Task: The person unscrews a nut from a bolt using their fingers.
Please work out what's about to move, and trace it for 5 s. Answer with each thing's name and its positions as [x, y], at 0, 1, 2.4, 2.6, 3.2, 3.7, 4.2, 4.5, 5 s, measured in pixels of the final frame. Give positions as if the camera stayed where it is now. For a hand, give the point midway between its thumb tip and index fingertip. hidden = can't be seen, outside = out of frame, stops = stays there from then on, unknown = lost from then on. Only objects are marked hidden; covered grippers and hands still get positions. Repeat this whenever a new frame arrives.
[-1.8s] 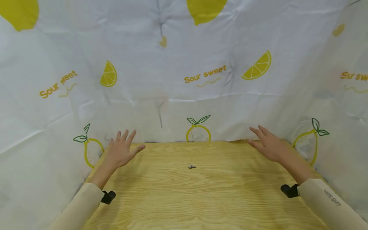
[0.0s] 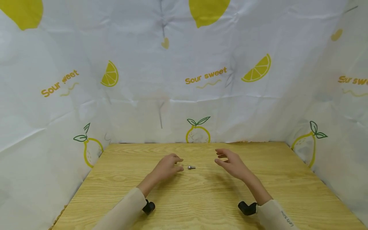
small silver bolt: [192, 167] [191, 167] [195, 160] stops
small silver nut: [190, 167] [190, 167] [195, 160] stops
left hand: [188, 165] [194, 169] [200, 161] stops
right hand: [220, 155] [212, 158] [200, 162] stops

